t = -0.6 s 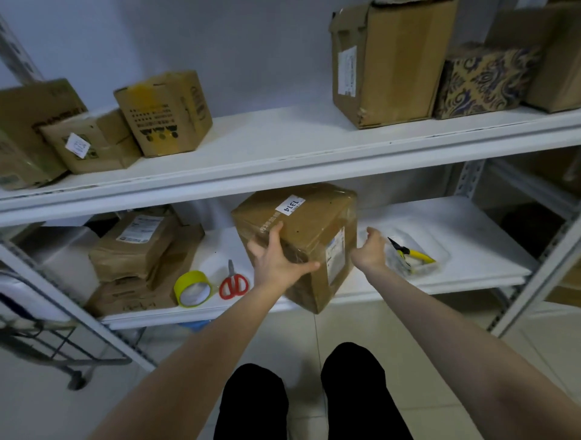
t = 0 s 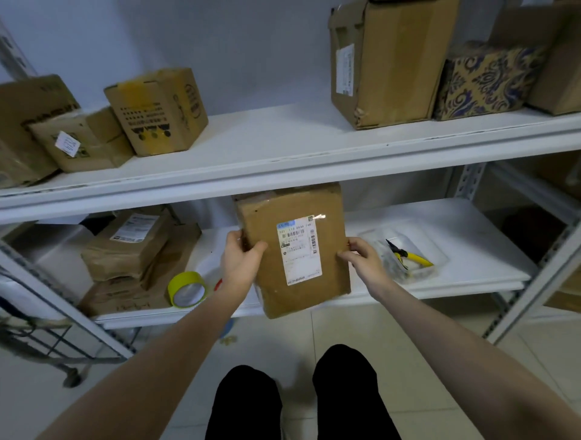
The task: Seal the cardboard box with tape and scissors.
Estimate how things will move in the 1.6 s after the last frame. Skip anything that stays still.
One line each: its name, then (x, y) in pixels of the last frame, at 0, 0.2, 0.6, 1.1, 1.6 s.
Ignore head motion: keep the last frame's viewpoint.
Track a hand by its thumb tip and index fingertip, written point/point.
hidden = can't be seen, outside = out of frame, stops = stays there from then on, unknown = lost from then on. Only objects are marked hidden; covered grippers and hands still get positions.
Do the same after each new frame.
left hand: (268, 240)/(252, 233) (261, 237)/(251, 227) (267, 228)/(262, 217) (257, 240)/(247, 237) (261, 241)/(250, 233)
right hand: (340, 252)/(337, 246) (339, 241)/(337, 235) (329, 232)/(333, 221) (308, 262)/(320, 222) (312, 256)/(325, 222)

